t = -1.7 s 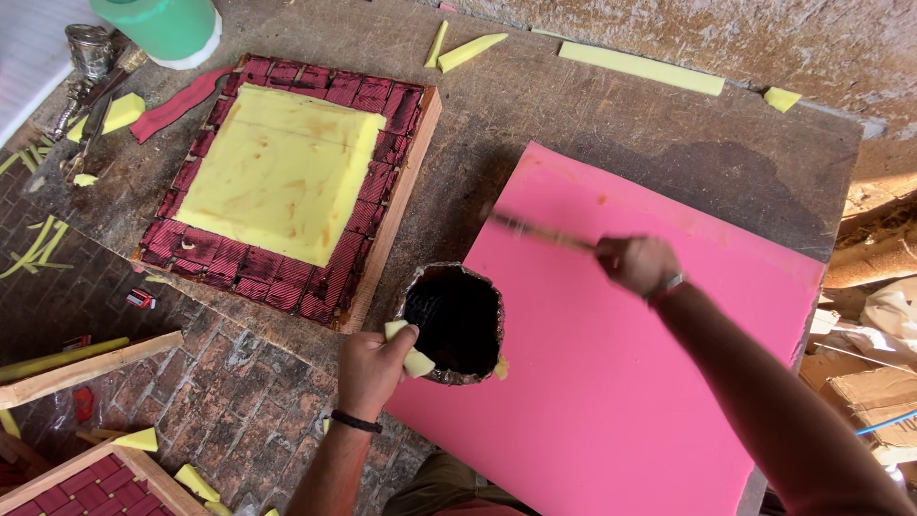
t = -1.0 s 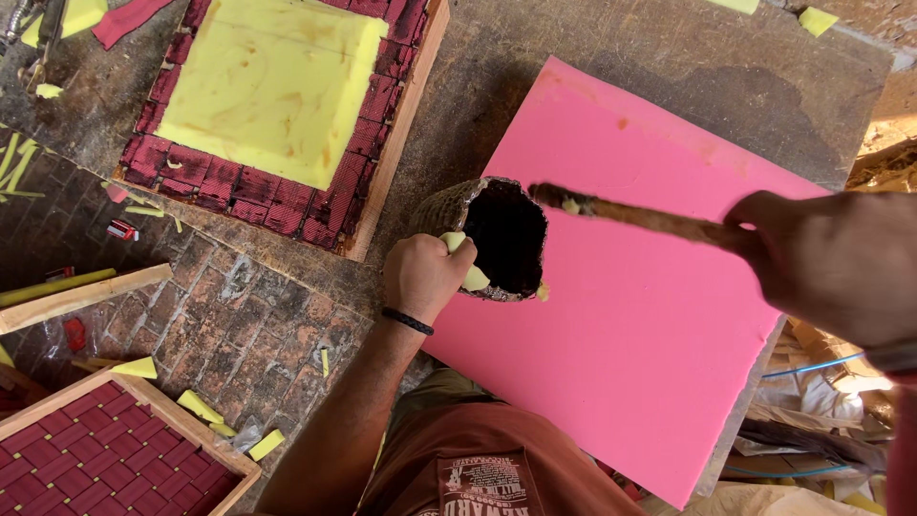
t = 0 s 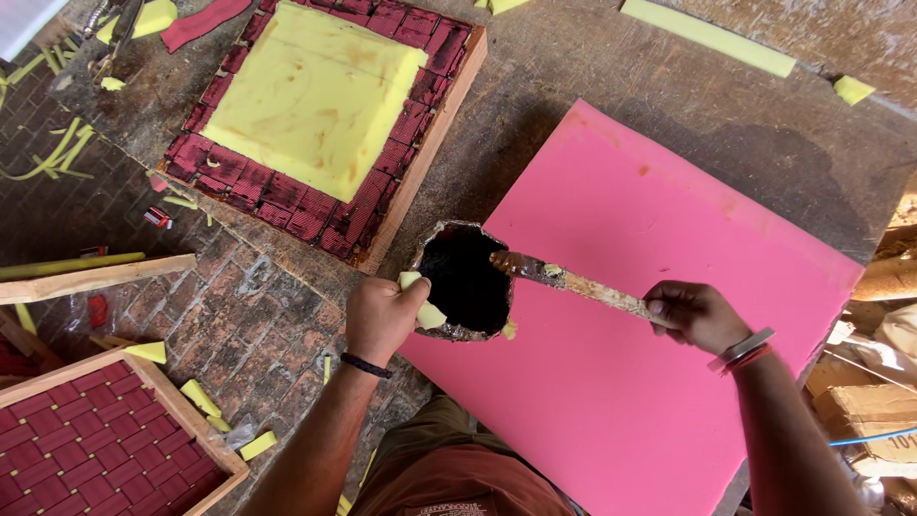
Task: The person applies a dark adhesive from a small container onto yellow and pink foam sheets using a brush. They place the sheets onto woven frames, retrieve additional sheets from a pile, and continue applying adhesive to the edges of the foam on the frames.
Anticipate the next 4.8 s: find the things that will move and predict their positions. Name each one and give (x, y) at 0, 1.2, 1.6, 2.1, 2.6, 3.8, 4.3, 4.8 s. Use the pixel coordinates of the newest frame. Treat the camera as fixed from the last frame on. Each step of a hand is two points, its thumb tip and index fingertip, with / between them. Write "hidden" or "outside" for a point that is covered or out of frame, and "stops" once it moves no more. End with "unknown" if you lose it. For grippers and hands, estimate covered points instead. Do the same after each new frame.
glue-crusted can with yellow foam grip: (461, 282) (445, 288) (405, 279) (375, 276) (367, 302) (379, 289) (383, 283) (484, 320)
long wooden glue brush: (587, 288) (580, 214) (562, 270) (526, 335) (492, 425) (468, 409) (578, 228) (616, 498)
left hand: (424, 280)/(418, 310) (408, 288)/(402, 320) (364, 286)/(362, 313) (335, 275)/(336, 292) (331, 287)/(320, 309) (338, 281)/(330, 302) (344, 276)/(343, 294) (455, 299)/(428, 317)
right hand: (654, 306)/(649, 316) (629, 219)/(637, 215) (602, 276)/(604, 274) (571, 352)/(575, 358) (518, 456)/(519, 459) (496, 452)/(506, 452) (577, 267)/(581, 278) outside

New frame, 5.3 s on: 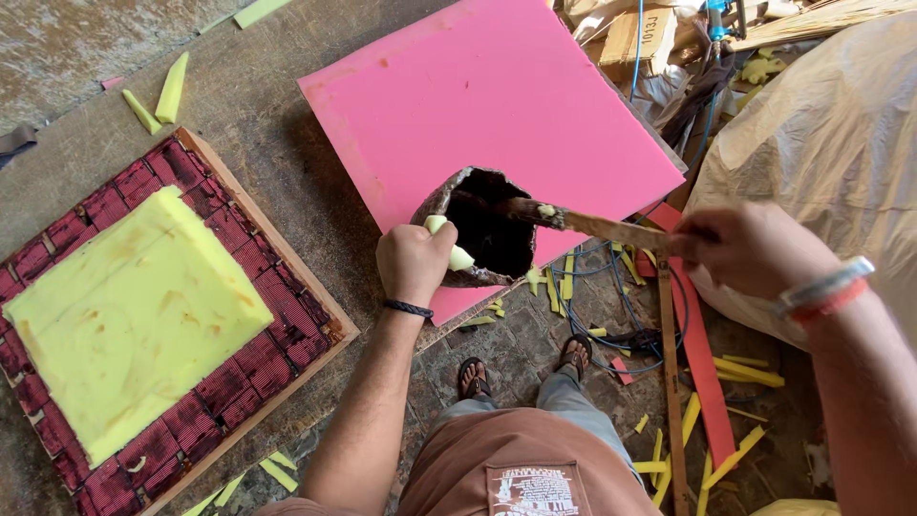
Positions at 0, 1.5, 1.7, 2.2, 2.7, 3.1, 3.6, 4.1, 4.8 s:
glue-crusted can with yellow foam grip: (480, 228) (417, 231) (437, 224) (487, 211) (517, 197) (529, 190) (501, 199) (438, 209) (400, 215)
long wooden glue brush: (609, 229) (558, 303) (629, 259) (661, 247) (711, 219) (673, 224) (703, 211) (519, 300) (640, 217)
left hand: (447, 223)/(440, 255) (379, 234)/(379, 270) (401, 226)/(402, 261) (451, 215)/(451, 248) (485, 202)/(488, 232) (496, 198)/(502, 225) (468, 207)/(474, 236) (401, 219)/(411, 247) (364, 219)/(371, 253)
right hand: (666, 248)/(668, 253) (597, 338)/(601, 332) (637, 307)/(643, 308) (689, 279)/(695, 288) (736, 252)/(745, 253) (723, 252)/(724, 247) (741, 235)/(740, 233) (563, 315)/(561, 310) (676, 249)/(675, 257)

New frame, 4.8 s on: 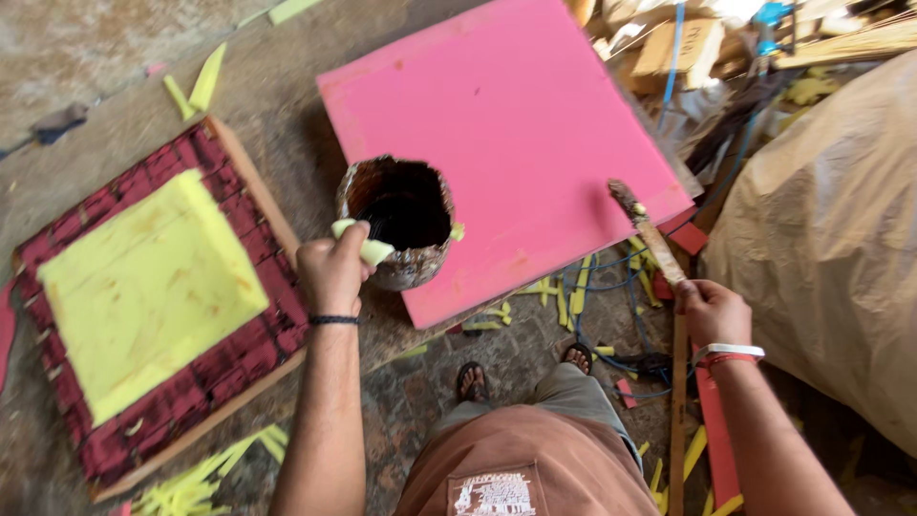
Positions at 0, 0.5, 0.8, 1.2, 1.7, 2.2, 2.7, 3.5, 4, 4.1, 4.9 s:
glue-crusted can with yellow foam grip: (397, 221) (436, 182) (420, 230) (387, 211) (435, 202) (515, 243) (505, 231) (480, 229) (494, 219) stops
long wooden glue brush: (652, 241) (611, 78) (555, 63) outside (566, 176) (589, 219) (626, 202) (623, 238) (645, 236) (702, 180) (698, 168)
large pink foam sheet: (499, 143) (499, 143) (499, 143) (547, 92) (496, 141) (495, 148) stops
left hand: (361, 222)/(365, 256) (403, 203)/(413, 225) (390, 255)/(397, 265) (357, 239)/(364, 250) (402, 215)/(414, 242) (500, 239)/(494, 272) (488, 227)/(489, 259) (448, 239)/(463, 263) (467, 228)/(477, 255) stops
right hand: (687, 278)/(685, 287) (627, 117)/(647, 130) (570, 107)/(576, 120) (653, 56)/(658, 59) (606, 236)/(616, 219) (646, 217)/(646, 208) (700, 212)/(686, 200) (670, 271)/(667, 267) (704, 249)/(707, 247) (716, 235)/(720, 235) (734, 207)/(738, 200)

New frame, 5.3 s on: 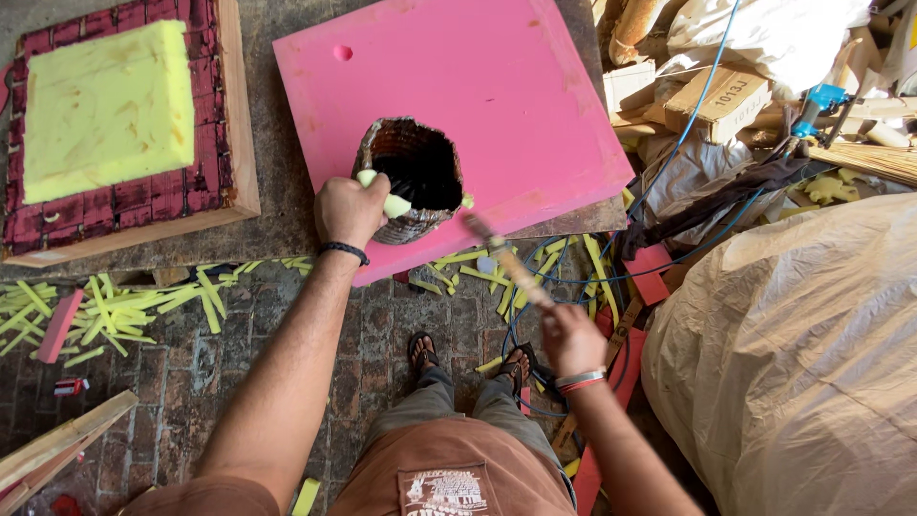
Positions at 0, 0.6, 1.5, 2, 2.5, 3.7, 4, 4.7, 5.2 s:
glue-crusted can with yellow foam grip: (408, 176) (421, 186) (332, 177) (322, 199) (331, 180) (373, 189) (384, 179) (392, 124) (345, 96)
long wooden glue brush: (516, 268) (552, 257) (473, 278) (424, 290) (489, 280) (648, 224) (658, 202) (435, 108) (505, 74)
left hand: (382, 178)/(381, 205) (404, 194)/(397, 218) (297, 188)/(309, 213) (280, 203)/(290, 229) (293, 181)/(301, 211) (338, 182)/(340, 212) (351, 176)/(354, 207) (379, 117)/(371, 149) (316, 107)/(328, 131)
right hand: (555, 306)/(556, 301) (594, 295)/(591, 285) (528, 302)/(532, 296) (477, 314)/(479, 312) (495, 324)/(494, 321) (673, 257)/(674, 258) (670, 237)/(669, 244) (484, 112)/(490, 102) (550, 104)/(544, 95)

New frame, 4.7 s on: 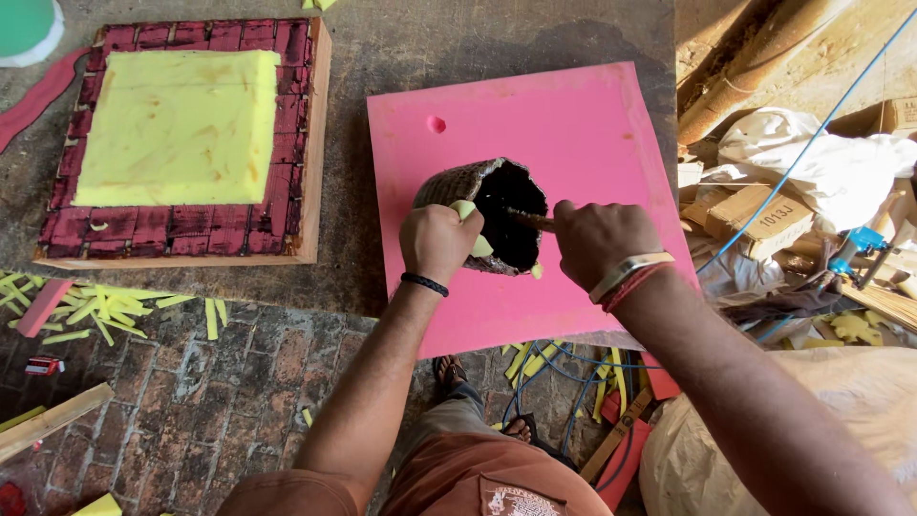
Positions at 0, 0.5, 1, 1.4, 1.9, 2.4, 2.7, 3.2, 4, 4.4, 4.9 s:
glue-crusted can with yellow foam grip: (484, 216) (444, 180) (387, 219) (363, 241) (368, 229) (390, 225) (427, 222) (446, 215) (400, 222) (412, 223) (450, 220)
long wooden glue brush: (542, 222) (587, 175) (485, 142) (490, 132) (478, 203) (500, 308) (594, 192) (550, 191) (531, 166) (557, 144) (565, 244)
left hand: (473, 209)/(458, 236) (414, 186)/(419, 210) (351, 229)/(361, 250) (327, 256)/(340, 277) (331, 245)/(343, 266) (354, 238)/(365, 261) (393, 229)/(394, 260) (420, 217)/(418, 248) (362, 225)/(370, 253) (377, 223)/(380, 254) (416, 218)/(418, 244)
right hand: (594, 242)/(597, 229) (628, 215)/(622, 203) (510, 169)/(508, 164) (521, 163)/(515, 162) (537, 227)/(529, 226) (565, 293)/(545, 286) (662, 214)/(650, 207) (615, 186)/(602, 187) (571, 196)/(556, 186) (596, 173)/(592, 174) (616, 265)/(617, 270)

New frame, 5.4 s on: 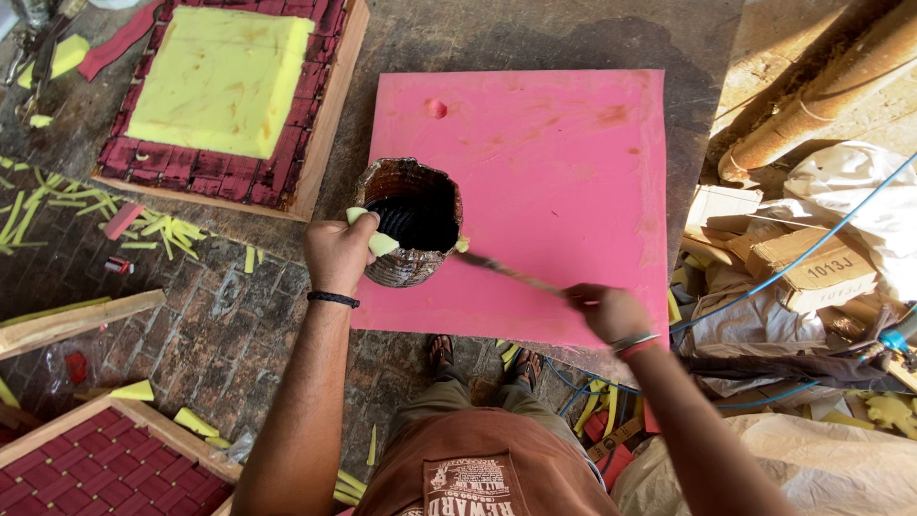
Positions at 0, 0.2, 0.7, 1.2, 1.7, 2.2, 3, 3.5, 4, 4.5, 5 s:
glue-crusted can with yellow foam grip: (408, 219) (406, 231) (446, 258) (459, 269) (446, 252) (449, 257) (421, 241) (367, 232) stops
long wooden glue brush: (523, 278) (573, 262) (606, 336) (591, 339) (568, 342) (637, 232) (464, 344) (525, 342) (460, 332) (636, 213) (568, 142)
left hand: (371, 215)/(370, 243) (370, 221)/(369, 249) (424, 242)/(408, 265) (433, 243)/(417, 272) (422, 231)/(407, 259) (423, 239)/(409, 266) (390, 219)/(380, 248) (334, 217)/(331, 244) (333, 211)/(329, 239) (325, 222)/(323, 248) (328, 224)/(329, 249)
right hand: (580, 297)/(573, 288) (603, 323)/(596, 310) (665, 397)/(667, 378) (636, 401)/(632, 391) (614, 402)/(619, 395) (661, 281)/(667, 271) (514, 392)/(512, 379) (537, 391)/(541, 375) (503, 367)/(505, 342) (637, 251)/(639, 246) (601, 190)/(594, 176)

